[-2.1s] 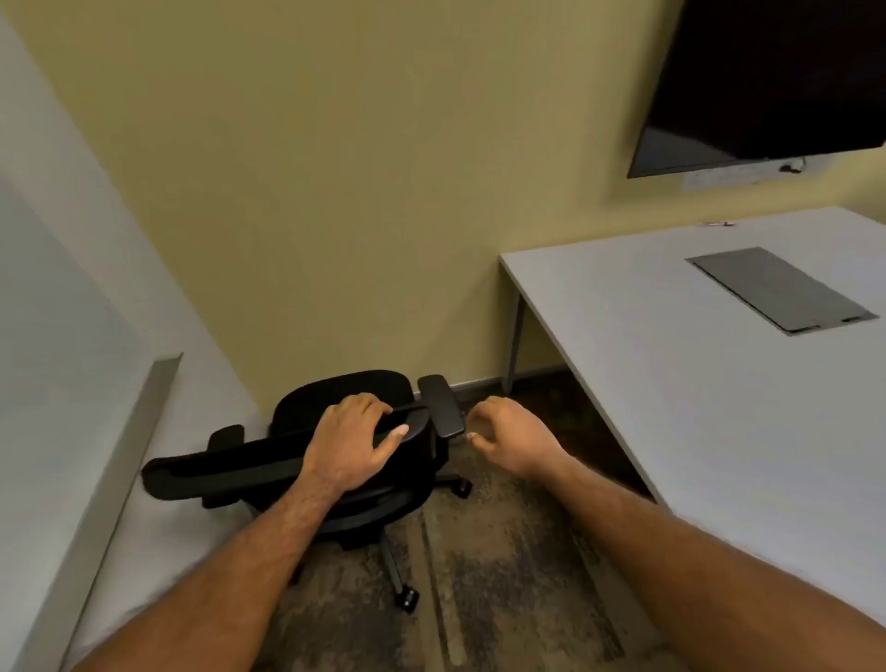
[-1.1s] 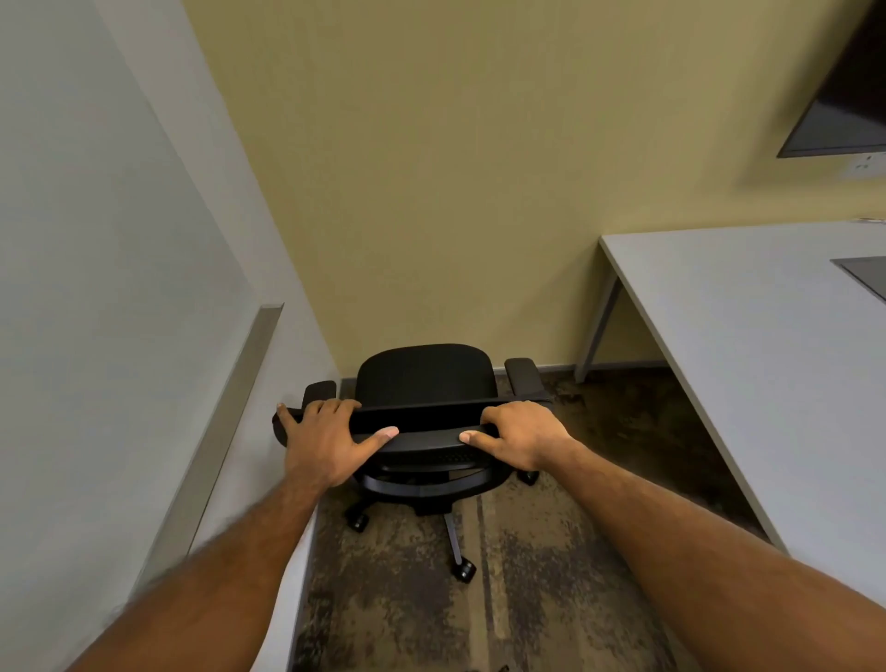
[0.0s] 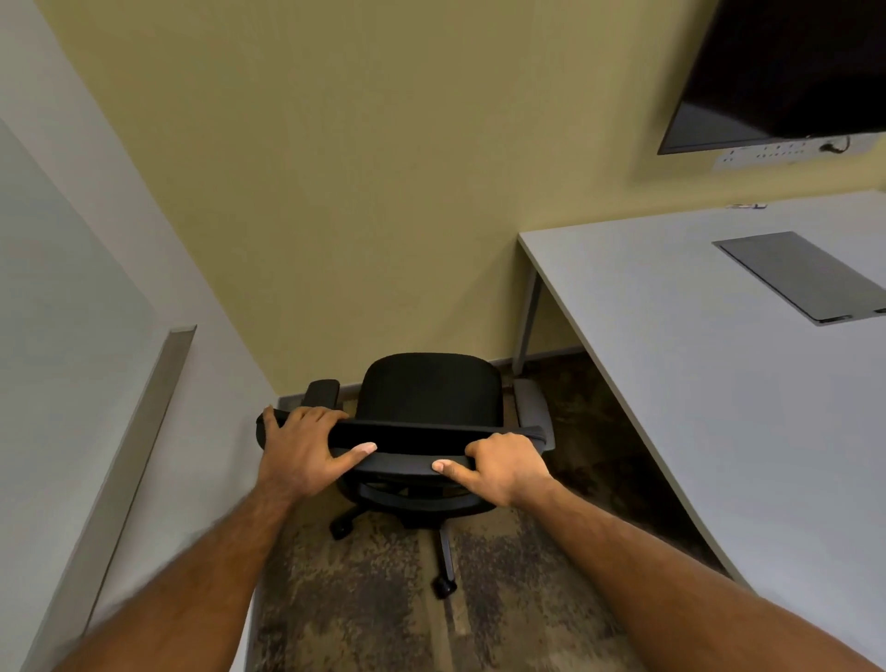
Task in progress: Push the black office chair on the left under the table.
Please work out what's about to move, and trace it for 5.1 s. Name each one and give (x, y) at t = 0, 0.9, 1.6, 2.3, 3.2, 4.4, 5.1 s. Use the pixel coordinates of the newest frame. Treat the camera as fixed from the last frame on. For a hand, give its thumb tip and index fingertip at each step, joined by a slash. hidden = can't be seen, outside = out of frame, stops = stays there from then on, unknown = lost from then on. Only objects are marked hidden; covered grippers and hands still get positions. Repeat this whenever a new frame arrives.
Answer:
black office chair with loop-top backrest: (418, 446) (490, 424) (512, 406) (522, 376) (525, 357) (545, 354) (546, 349)
left hand: (369, 440)/(344, 422) (451, 381)/(441, 362) (481, 337)/(476, 327) (513, 294)/(506, 285) (498, 253)/(506, 253) (528, 243)/(539, 240) (533, 242)/(544, 238)
right hand: (435, 462)/(482, 476) (495, 442)/(522, 412) (509, 396)/(542, 369) (534, 341)/(566, 326) (490, 287)/(533, 288) (527, 273)/(562, 279) (533, 272)/(568, 277)

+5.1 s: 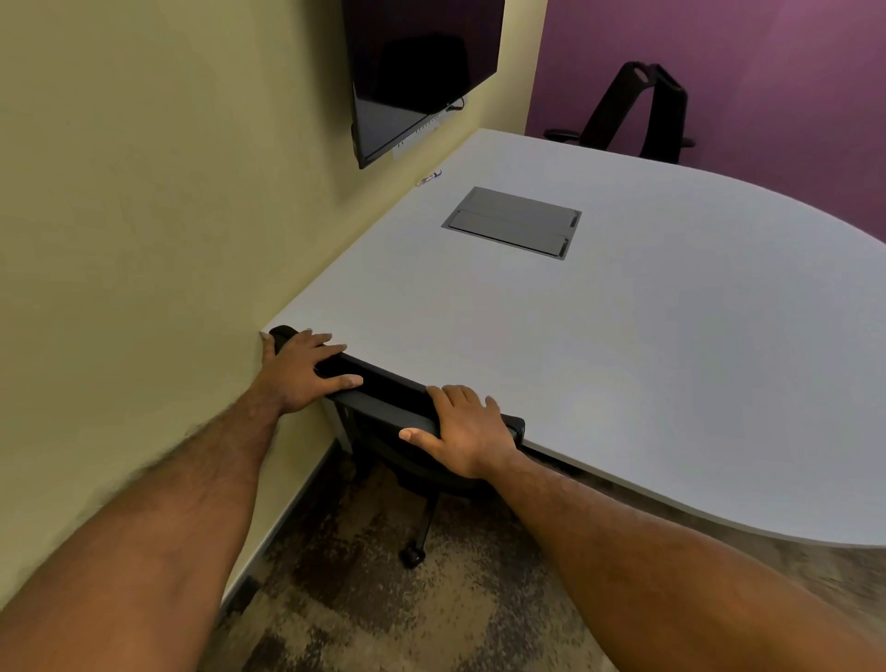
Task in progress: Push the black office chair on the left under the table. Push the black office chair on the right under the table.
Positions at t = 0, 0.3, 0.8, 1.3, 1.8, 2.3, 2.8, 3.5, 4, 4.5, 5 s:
black office chair with loop-top backrest: (392, 427) (398, 431) (442, 459) (376, 421) stops
left hand: (357, 377)/(343, 346) (366, 375)/(343, 351) (508, 410)/(484, 385) (696, 502)/(657, 455) outside/(864, 591) outside outside outside outside outside outside
right hand: (404, 426)/(431, 387) (419, 435)/(438, 388) (581, 498)/(597, 461) (839, 654)/(842, 621) outside outside outside outside outside outside outside

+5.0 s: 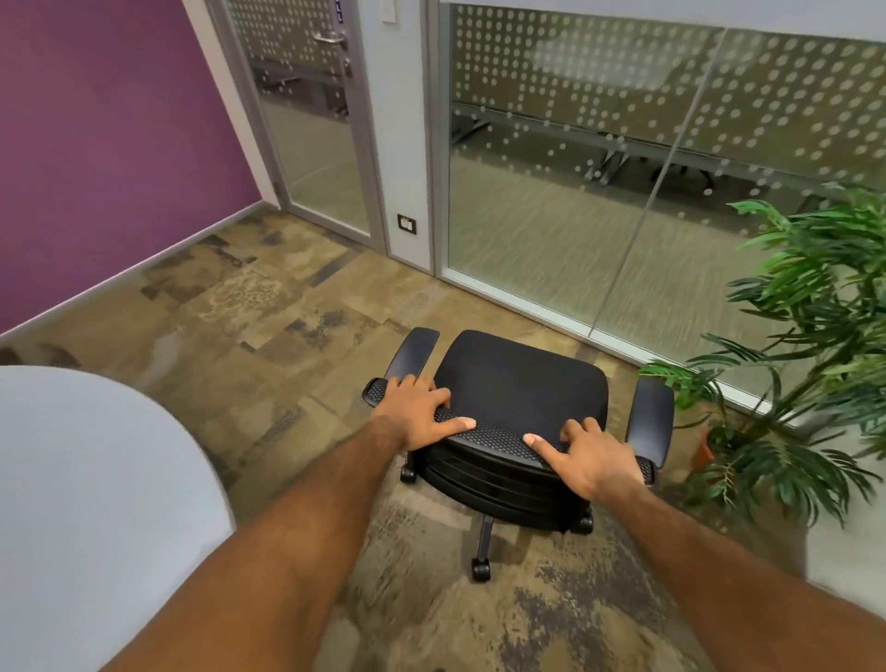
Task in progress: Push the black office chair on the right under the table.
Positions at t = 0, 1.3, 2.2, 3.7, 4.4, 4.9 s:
black office chair with slatted backrest: (505, 436) (487, 536) outside outside outside outside
left hand: (472, 420)/(440, 409) outside/(463, 658) outside outside unknown
right hand: (528, 433)/(563, 437) (624, 652)/(623, 607) outside outside unknown

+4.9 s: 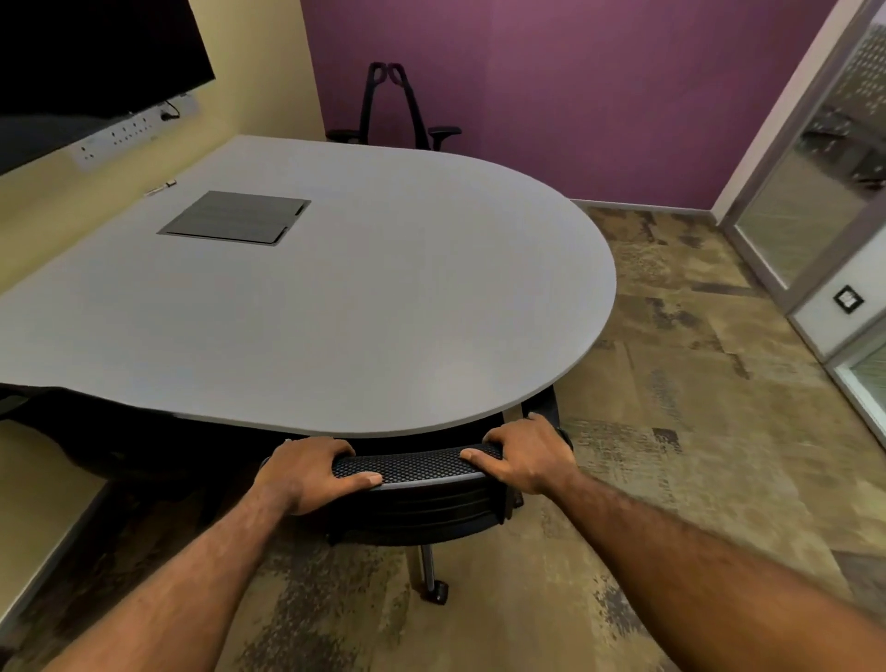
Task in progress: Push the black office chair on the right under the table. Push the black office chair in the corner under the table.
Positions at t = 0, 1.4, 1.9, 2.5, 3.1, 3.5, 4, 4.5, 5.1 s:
black office chair with slatted backrest: (418, 492) (394, 477) (396, 479) (410, 495) (410, 495) (410, 495) hidden hidden hidden
left hand: (379, 471)/(356, 459) (370, 456)/(348, 439) (367, 456)/(354, 433) (464, 390)/(443, 381) (642, 337)/(602, 332) (654, 306)/(620, 306) (659, 262)/(630, 266) (674, 217)/(644, 229) (636, 200)/(624, 203)
right hand: (462, 448)/(490, 450) (451, 423)/(486, 434) (499, 413)/(514, 398) (582, 388)/(595, 376) (734, 352)/(738, 348) (746, 321)/(752, 320) (748, 268)/(755, 273) (737, 219)/(738, 223) (692, 178)/(691, 182)

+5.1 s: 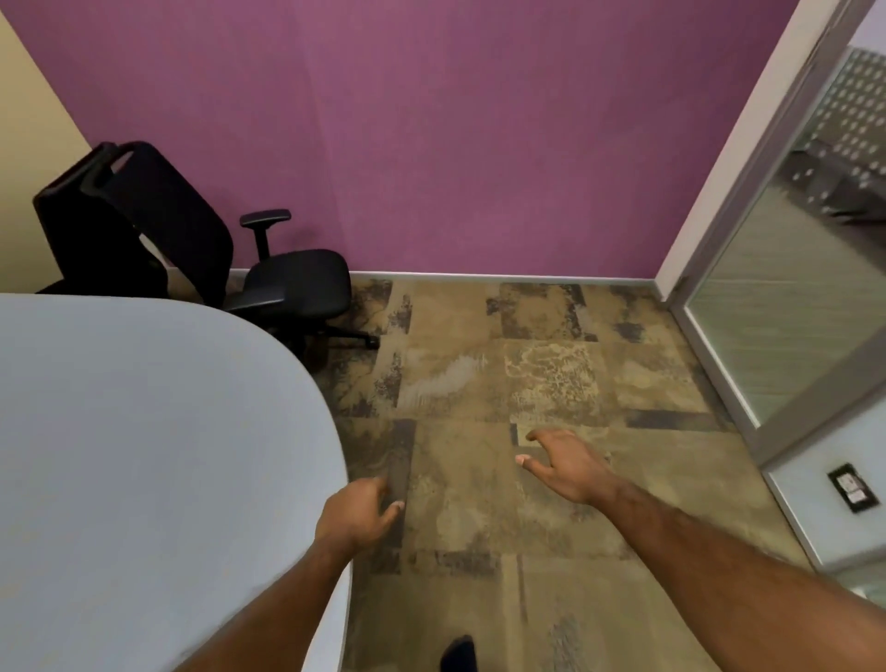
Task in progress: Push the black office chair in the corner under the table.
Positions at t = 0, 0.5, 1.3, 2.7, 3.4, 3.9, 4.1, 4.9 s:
black office chair with loop-top backrest: (235, 270) (235, 270) (235, 270) (235, 270) (235, 270) (189, 262) stops
left hand: (405, 502)/(390, 493) (370, 398)/(354, 393) (338, 296)/(327, 303) (251, 210)/(231, 216) (179, 181)/(152, 186) (121, 170)/(89, 186) stops
right hand: (518, 454)/(530, 436) (464, 344)/(473, 336) (416, 236)/(419, 234) (292, 156)/(290, 160) (214, 146)/(210, 149) (157, 144)/(150, 144) (150, 150)/(137, 150) (160, 149)/(160, 153)

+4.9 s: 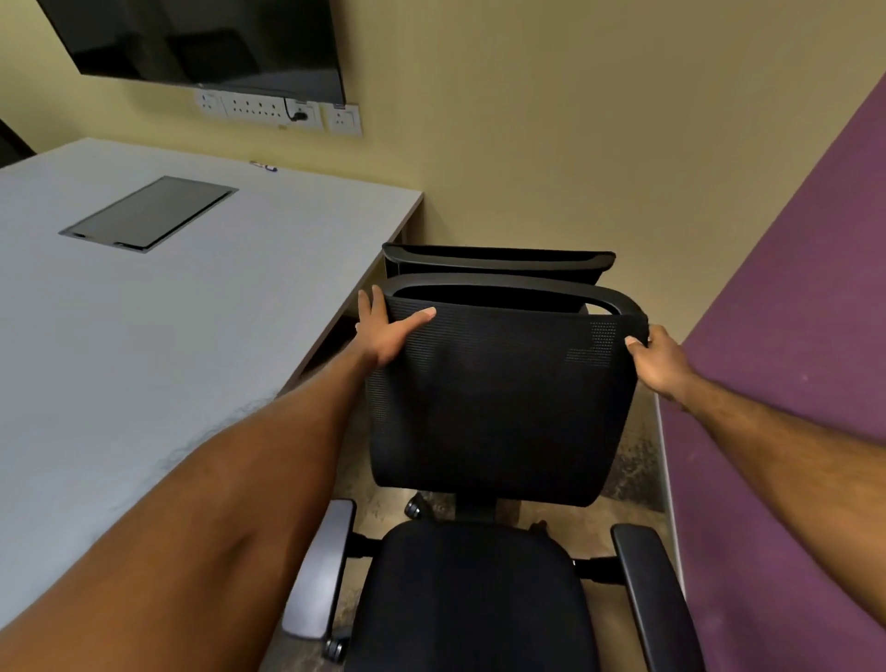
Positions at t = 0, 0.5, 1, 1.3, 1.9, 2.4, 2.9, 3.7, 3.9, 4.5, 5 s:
black office chair with loop-top backrest: (491, 436) (502, 438) (482, 435) (469, 445) (390, 494) (393, 535) (414, 571) (362, 665) (339, 659) (240, 667) (217, 637)
left hand: (432, 311)/(375, 287) (491, 319)/(425, 295) (699, 354)/(582, 317) (708, 388)/(587, 324) (600, 492)/(516, 392) outside/(557, 514) outside outside outside outside outside
right hand: (629, 337)/(637, 336) (660, 358)/(666, 360) (671, 396)/(675, 390) (651, 433)/(661, 433) (621, 516)/(604, 507) (440, 424)/(432, 374) (500, 495)/(492, 470) (470, 599)/(469, 567) (433, 617)/(432, 586) outside/(272, 602) (137, 623)/(220, 558)

